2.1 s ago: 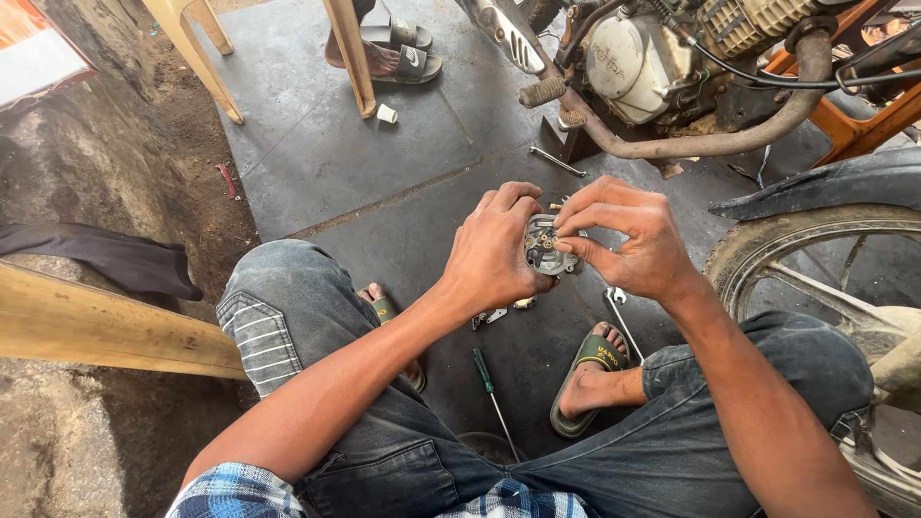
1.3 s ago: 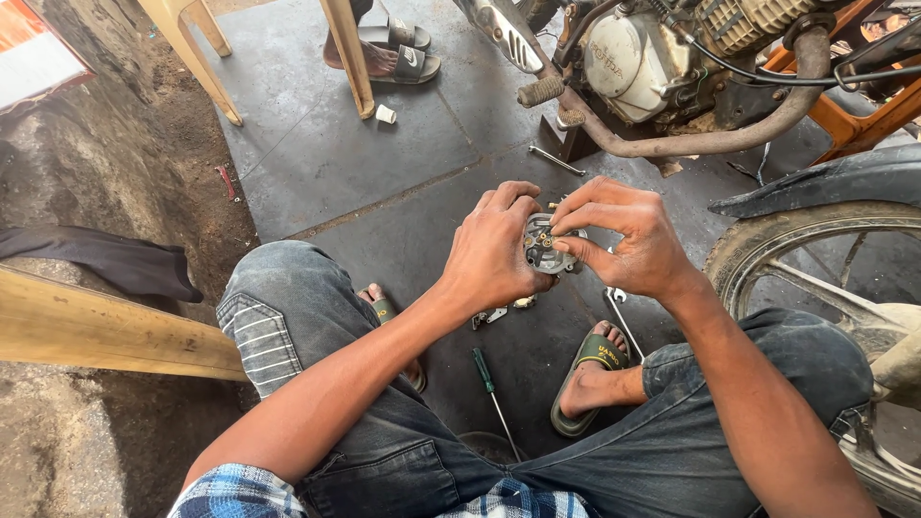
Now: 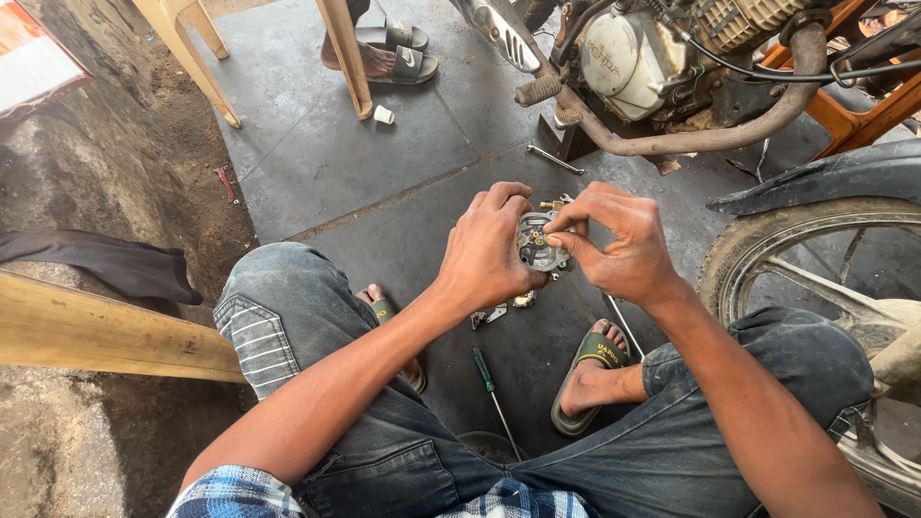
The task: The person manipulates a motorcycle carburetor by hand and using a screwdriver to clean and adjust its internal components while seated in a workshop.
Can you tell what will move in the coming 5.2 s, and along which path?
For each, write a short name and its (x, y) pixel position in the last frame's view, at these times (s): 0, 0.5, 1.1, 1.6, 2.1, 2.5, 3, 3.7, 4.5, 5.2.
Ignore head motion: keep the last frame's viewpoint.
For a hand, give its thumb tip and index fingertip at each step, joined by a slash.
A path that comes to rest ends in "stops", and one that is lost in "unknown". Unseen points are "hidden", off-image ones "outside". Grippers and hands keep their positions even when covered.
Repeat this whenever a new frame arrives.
right hand: (549, 238)/(556, 224) (545, 236)/(552, 210) (544, 223)/(559, 204) (544, 231)/(554, 210) (538, 231)/(550, 208) (550, 240)/(552, 216) stops

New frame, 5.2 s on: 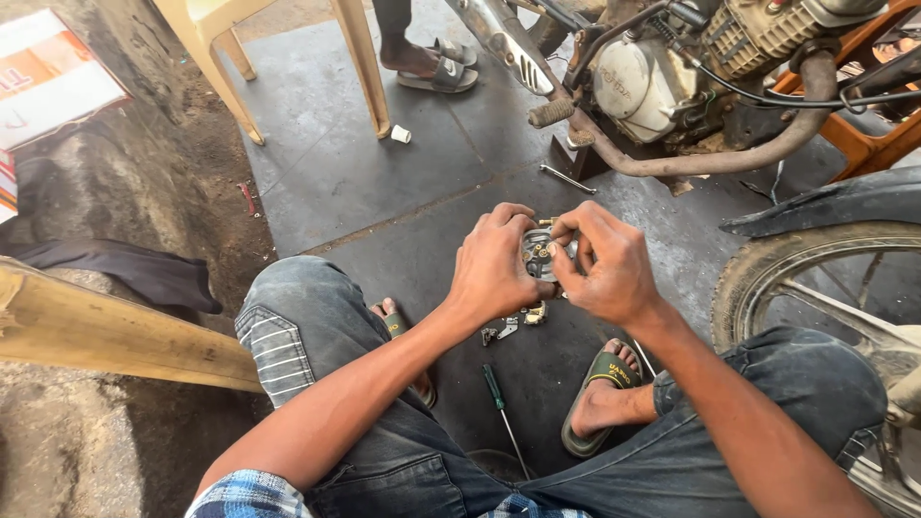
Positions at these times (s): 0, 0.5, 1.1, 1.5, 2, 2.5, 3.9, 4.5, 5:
grey metal carburetor body: (543, 255) (541, 256) (541, 257) (542, 259) (542, 257) (545, 255) (525, 225) (526, 230) (547, 229)
green-handled screwdriver: (505, 420) (505, 420) (505, 420) (505, 420) (505, 420) (505, 420) (536, 269) (721, 157) (628, 161)
left hand: (550, 286)/(534, 231) (548, 285)/(531, 230) (548, 287)/(532, 232) (547, 291)/(535, 234) (545, 284)/(534, 229) (554, 290)/(534, 238) (526, 256)/(506, 203) (521, 258)/(508, 209) (545, 264)/(530, 205)
right hand: (556, 246)/(562, 232) (555, 251)/(561, 234) (553, 250)/(563, 233) (555, 251)/(559, 232) (555, 251)/(561, 234) (572, 223)/(589, 207) (539, 236)/(542, 227) (782, 100)/(787, 100) (615, 109)/(615, 78)

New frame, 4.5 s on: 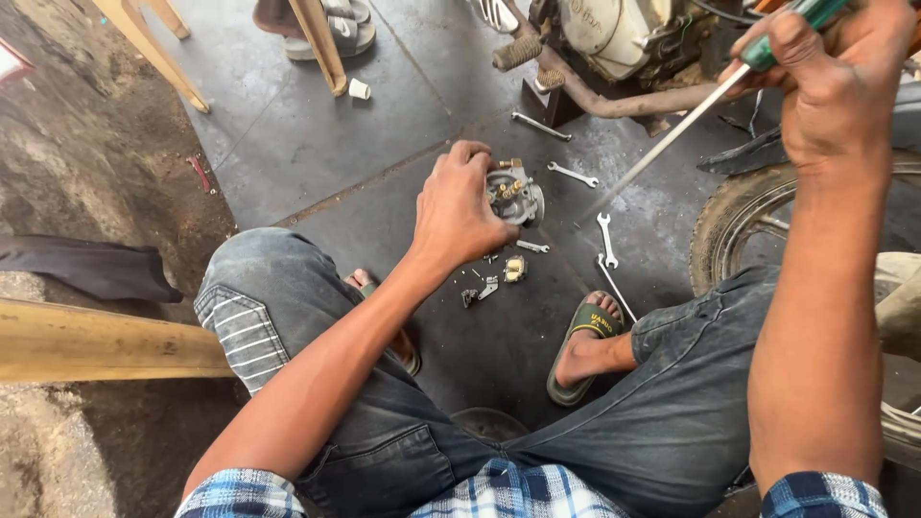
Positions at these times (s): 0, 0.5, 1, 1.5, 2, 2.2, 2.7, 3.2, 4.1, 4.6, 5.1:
grey metal carburetor body: (512, 194) (535, 191) (527, 204) (550, 251) (546, 293) (540, 297) (546, 258) (577, 277) (574, 278) stops
green-handled screwdriver: (715, 98) (616, 110) (593, 162) (594, 175) (582, 205) (576, 207) (538, 175) (576, 184) (570, 185) (571, 188) (567, 193)
left hand: (510, 224)/(492, 173) (536, 228)/(516, 167) (517, 233)/(509, 178) (537, 283)/(533, 212) (531, 323)/(528, 263) (524, 331)/(521, 267) (544, 292)/(521, 238) (572, 316)/(558, 253) (568, 320)/(563, 246) (568, 324)/(561, 249) (564, 324)/(559, 253)
right hand: (778, 29)/(780, 30) (600, 54)/(597, 19) (554, 163)/(548, 134) (544, 199)/(549, 183) (546, 232)/(587, 209) (546, 231)/(587, 207) (607, 104)/(579, 119) (617, 104)/(599, 108) (611, 98)/(596, 108) (630, 80)/(610, 88) (610, 115)/(590, 125)

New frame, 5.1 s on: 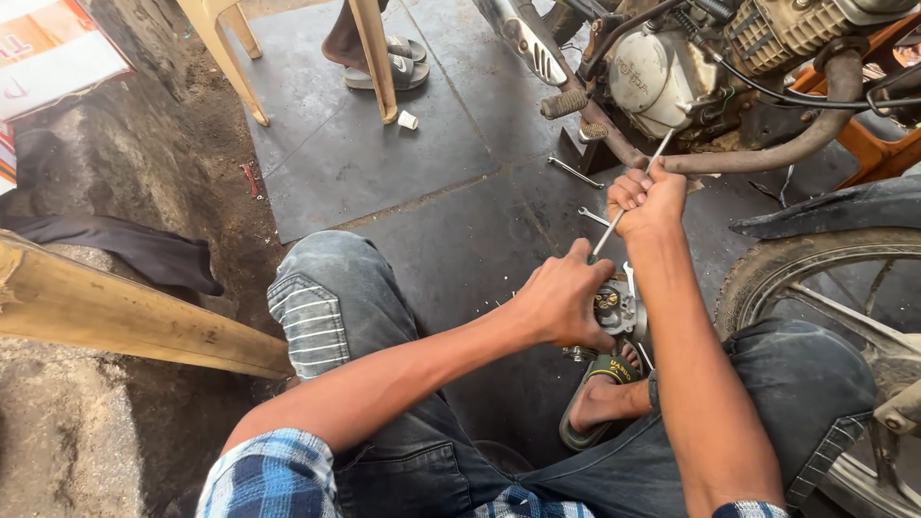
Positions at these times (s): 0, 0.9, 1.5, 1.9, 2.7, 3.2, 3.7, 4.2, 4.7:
grey metal carburetor body: (614, 305) (603, 300) (603, 293) (606, 289) (603, 253) (596, 249) (567, 234) (583, 178) (582, 183)
green-handled screwdriver: (616, 222) (611, 212) (623, 204) (640, 208) (713, 168) (686, 172) (642, 164) (631, 221) (628, 214)
left hand: (606, 345)/(605, 276) (593, 340)/(602, 265) (592, 333)/(597, 270) (596, 322)/(599, 260) (601, 286)/(582, 220) (596, 279)/(576, 224) (576, 263)/(545, 203) (596, 208)/(565, 150) (599, 227)/(558, 154)
right hand: (661, 154)/(641, 161) (650, 190)/(652, 136) (612, 229)/(603, 209) (633, 221)/(628, 207) (704, 182)/(700, 176) (674, 178)/(666, 179) (636, 171)/(631, 165) (619, 228)/(613, 211) (615, 223)/(611, 221)

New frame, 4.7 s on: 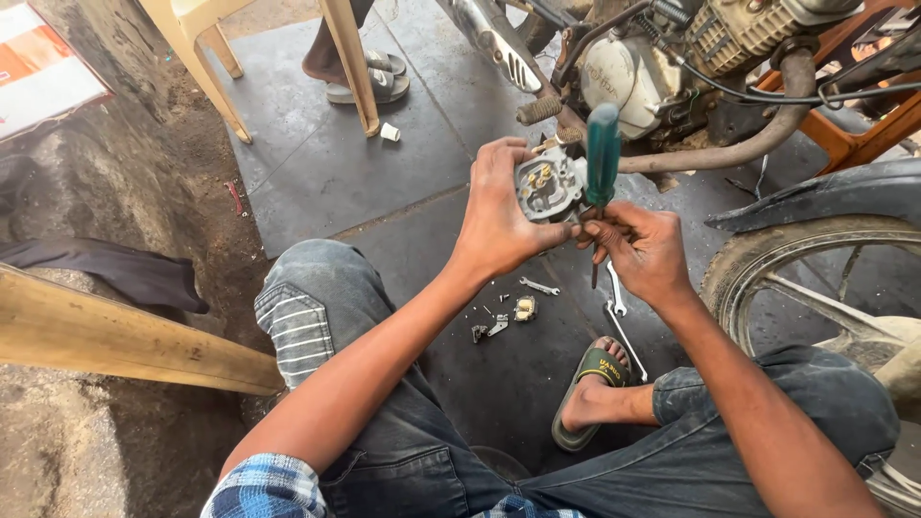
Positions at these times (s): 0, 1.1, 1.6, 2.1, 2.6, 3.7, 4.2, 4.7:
grey metal carburetor body: (551, 184) (540, 200) (532, 190) (532, 191) (532, 195) (523, 183) (530, 191) (532, 195)
green-handled screwdriver: (599, 213) (597, 198) (613, 177) (595, 194) (579, 196) (594, 180) (611, 166) (624, 166)
left hand: (569, 227)/(526, 157) (555, 235)/(535, 172) (549, 222)/(522, 163) (549, 221)/(521, 163) (544, 227)/(525, 170) (536, 210)/(509, 154) (544, 222)/(518, 164) (546, 225)/(521, 168)
right hand: (586, 222)/(583, 221) (597, 213)/(590, 186) (600, 198)/(598, 182) (588, 205)/(584, 192) (578, 202)/(579, 183) (579, 196)/(580, 187) (593, 183)/(592, 174) (601, 179)/(602, 172)

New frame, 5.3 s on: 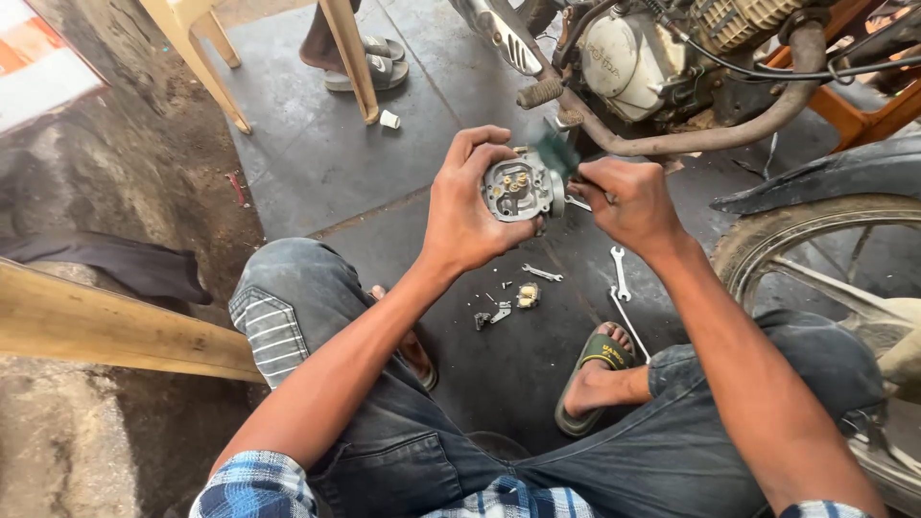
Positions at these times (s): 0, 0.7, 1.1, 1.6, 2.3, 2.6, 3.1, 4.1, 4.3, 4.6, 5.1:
grey metal carburetor body: (521, 189) (517, 181) (518, 185) (513, 184) (508, 181) (504, 179) (503, 179) (512, 180) stops
green-handled screwdriver: (578, 177) (596, 160) (579, 185) (585, 170) (559, 173) (552, 172) (554, 173) (571, 174) (585, 157) (567, 164) (576, 158)
left hand: (531, 216)/(510, 158) (527, 212)/(505, 156) (529, 216)/(507, 161) (525, 213)/(503, 157) (521, 213)/(499, 155) (517, 210)/(494, 151) (517, 208)/(492, 151) (523, 213)/(503, 154) stops
right hand: (572, 183)/(579, 168) (578, 172)/(585, 162) (570, 191)/(575, 177) (573, 182)/(583, 177) (557, 202)/(562, 174) (550, 223)/(552, 179) (553, 221)/(559, 202) (565, 208)/(571, 192) (562, 204)/(566, 187) (566, 207)/(564, 187) (568, 199)/(566, 186)

